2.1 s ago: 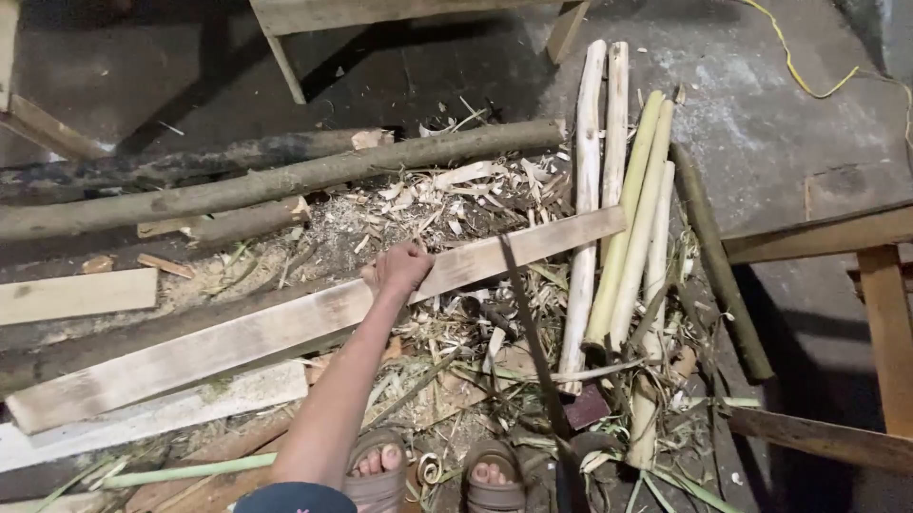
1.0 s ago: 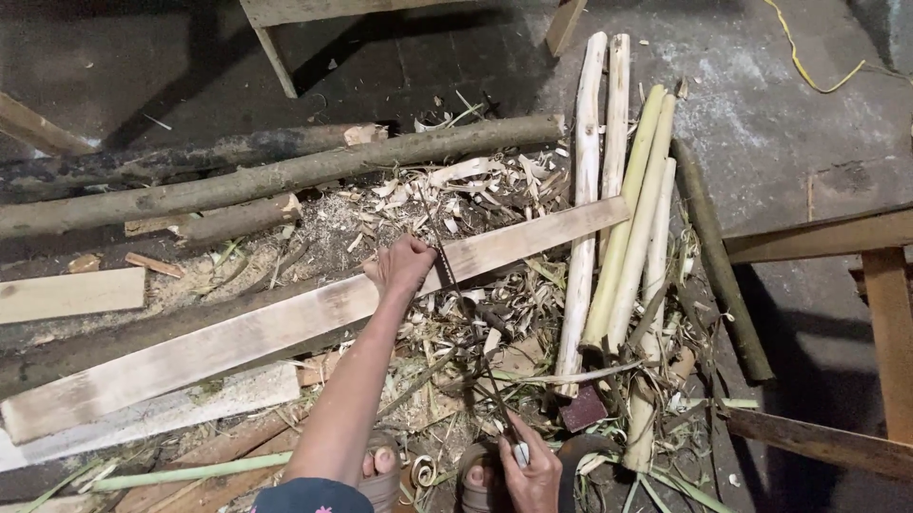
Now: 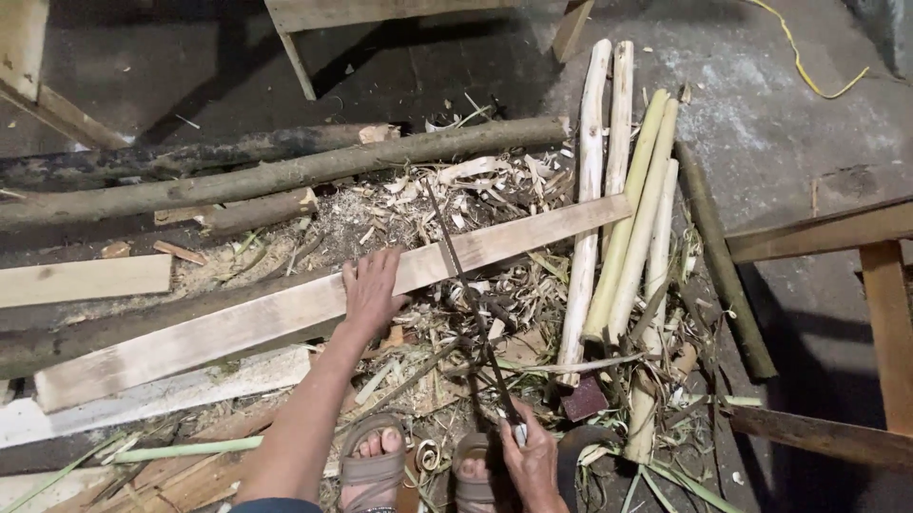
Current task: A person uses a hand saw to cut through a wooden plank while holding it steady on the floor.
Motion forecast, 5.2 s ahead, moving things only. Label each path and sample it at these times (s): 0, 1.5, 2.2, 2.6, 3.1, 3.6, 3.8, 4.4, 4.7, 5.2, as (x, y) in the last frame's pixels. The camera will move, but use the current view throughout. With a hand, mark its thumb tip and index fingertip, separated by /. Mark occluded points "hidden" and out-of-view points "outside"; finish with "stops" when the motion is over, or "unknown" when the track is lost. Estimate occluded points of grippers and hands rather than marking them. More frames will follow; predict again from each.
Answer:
hand saw: (472, 311) (473, 316) (474, 303) (470, 309) (464, 300) (463, 295) (474, 325) (465, 297) (478, 331) (474, 327)
left hand: (411, 299)/(399, 242) (417, 294)/(408, 239) (414, 255)/(421, 242) (432, 245)/(423, 249) (432, 244)/(422, 249) (432, 246)/(422, 251) stops
right hand: (503, 427)/(509, 401) (502, 431)/(509, 405) (499, 422)/(509, 397) (498, 421)/(506, 399) (491, 410)/(500, 386) (490, 407)/(498, 380) (501, 444)/(507, 418) (487, 403)/(496, 377) (504, 444)/(509, 419) (498, 438)/(503, 414)

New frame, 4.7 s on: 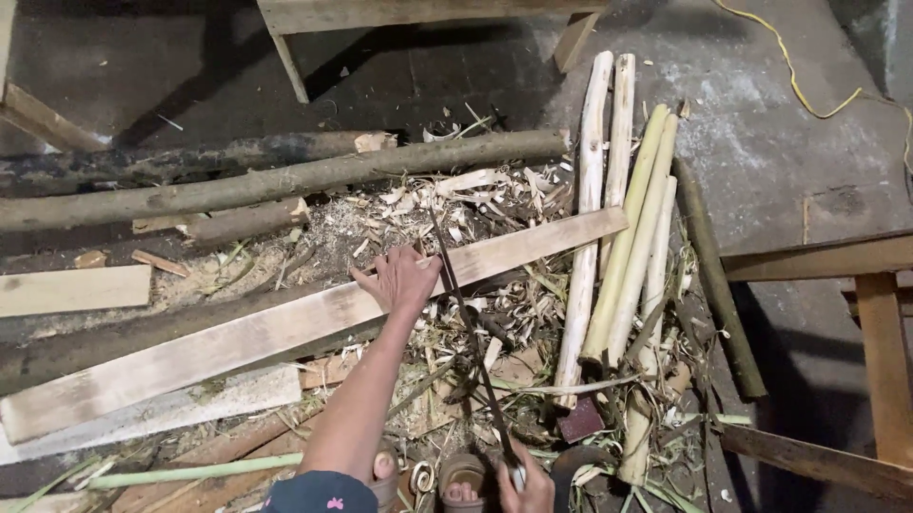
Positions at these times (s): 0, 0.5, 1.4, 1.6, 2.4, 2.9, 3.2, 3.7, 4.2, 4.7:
hand saw: (474, 345) (469, 340) (465, 330) (457, 308) (480, 348) (461, 302) (469, 309) (460, 279) (453, 272) (450, 279)
left hand: (432, 259)/(418, 268) (430, 262)/(418, 270) (430, 258)/(415, 267) (430, 260)/(416, 269) (443, 290)/(417, 248) (427, 298)/(418, 254) (425, 298)/(422, 258) (421, 297)/(420, 255) stops
right hand: (499, 462)/(505, 436) (493, 453)/(498, 429) (489, 440)/(495, 419) (482, 414)/(494, 391) (506, 469)/(509, 452) (489, 416)/(492, 406) (496, 422)/(502, 404) (485, 397)/(498, 374) (479, 387)/(480, 372) (478, 394)/(482, 377)

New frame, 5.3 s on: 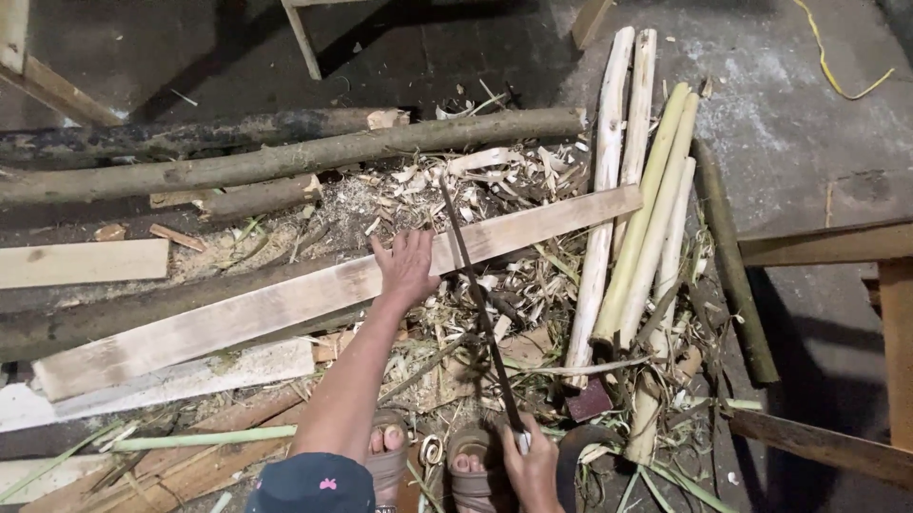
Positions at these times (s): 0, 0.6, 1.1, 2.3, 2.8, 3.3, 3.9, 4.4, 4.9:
hand saw: (482, 313) (484, 313) (466, 261) (480, 311) (482, 311) (485, 318) (480, 297) (477, 290) (474, 277)
right hand: (503, 423)/(507, 412) (511, 430)/(514, 416) (494, 382)/(502, 364) (503, 414)/(508, 403) (504, 426)/(510, 417) (511, 441)/(520, 419) (504, 413)/(513, 391) (501, 403)/(506, 389) (499, 394)/(511, 374)

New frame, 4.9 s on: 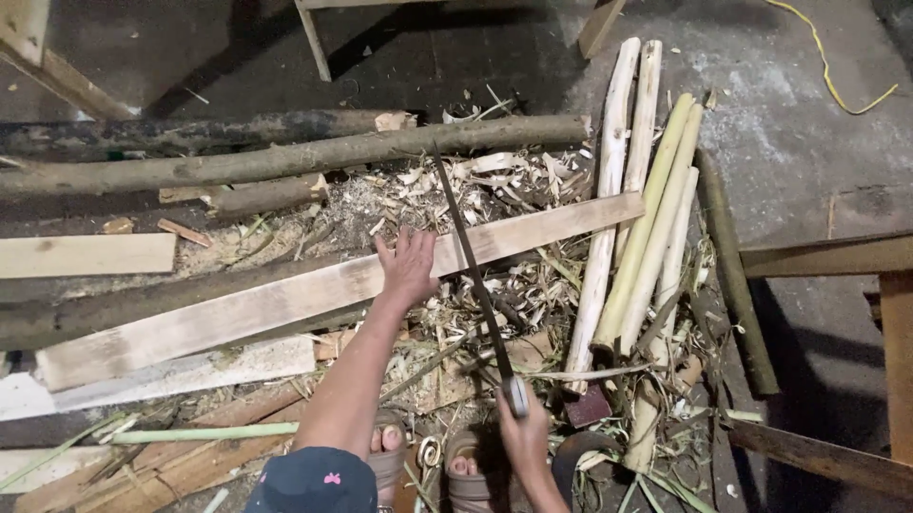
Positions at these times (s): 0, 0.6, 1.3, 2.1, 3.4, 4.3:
hand saw: (478, 282) (467, 254) (493, 334) (469, 255) (488, 296) (483, 296)
left hand: (420, 280)/(433, 236) (429, 282)/(434, 235) (434, 279)/(432, 234) (420, 283)/(434, 235) (447, 285)/(436, 233) (439, 288)/(436, 233)
right hand: (500, 399)/(512, 379) (493, 376)/(501, 357) (515, 451)/(530, 428) (490, 369)/(492, 368) (508, 417)/(522, 395) (501, 415)/(512, 395)

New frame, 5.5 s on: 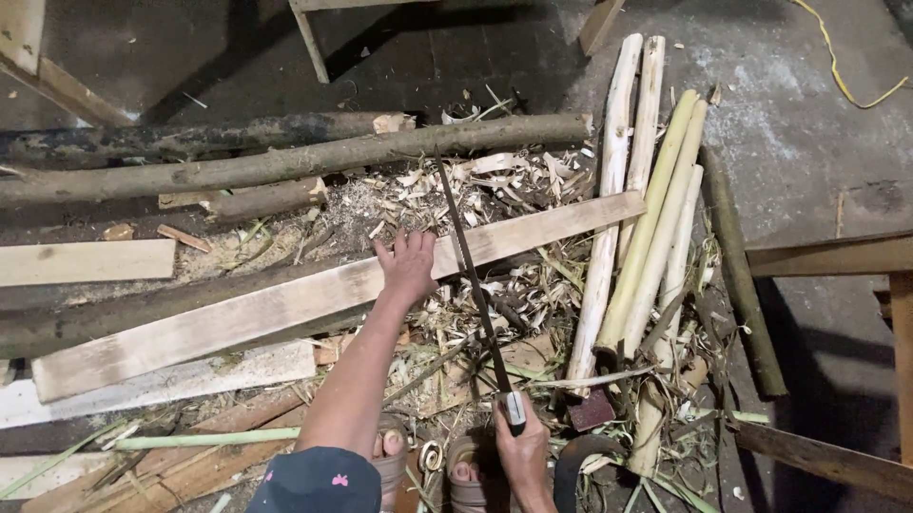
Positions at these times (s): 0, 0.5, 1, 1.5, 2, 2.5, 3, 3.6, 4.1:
hand saw: (478, 296) (479, 297) (487, 320) (489, 321) (485, 324) (476, 296) (491, 292) (489, 305) (486, 300)
left hand: (423, 285)/(432, 243) (439, 290)/(433, 244) (444, 289)/(434, 242) (447, 290)/(433, 240) (445, 291)/(432, 241) (444, 293)/(434, 237) (448, 292)/(435, 241) (441, 286)/(433, 245) (441, 286)/(432, 245)
right hand: (497, 412)/(502, 399) (498, 414)/(509, 393) (507, 447)/(517, 425) (507, 450)/(523, 427) (506, 451)/(521, 427) (498, 419)/(505, 406) (499, 425)/(509, 411) stops

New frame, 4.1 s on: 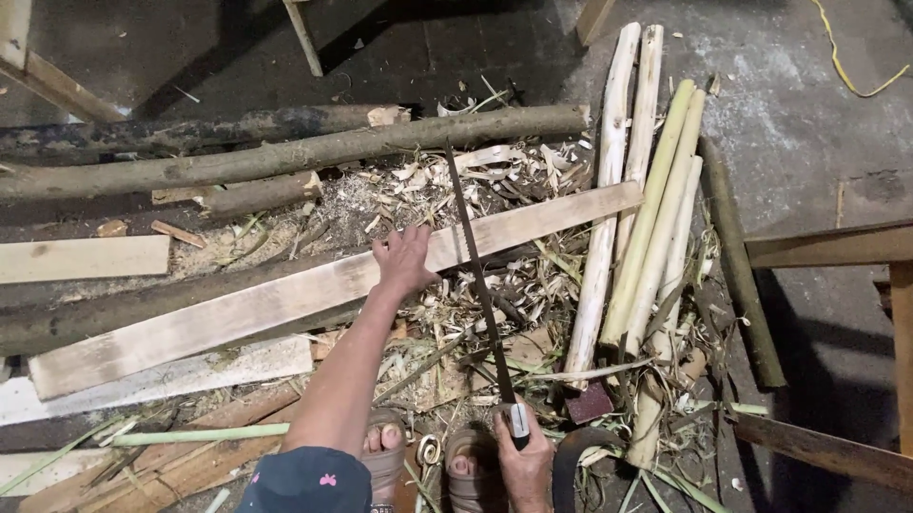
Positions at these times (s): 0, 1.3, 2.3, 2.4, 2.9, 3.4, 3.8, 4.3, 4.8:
hand saw: (484, 295) (482, 304) (482, 304) (482, 303) (480, 297) (484, 297) (494, 320) (499, 269) (491, 294)
right hand: (496, 424)/(511, 403) (496, 429)/(512, 405) (497, 431)/(512, 405) (498, 429)/(510, 404) (496, 420)/(501, 407) (502, 416)/(510, 403) (508, 443)/(519, 425) (512, 410)/(519, 396) (510, 424)/(524, 401)

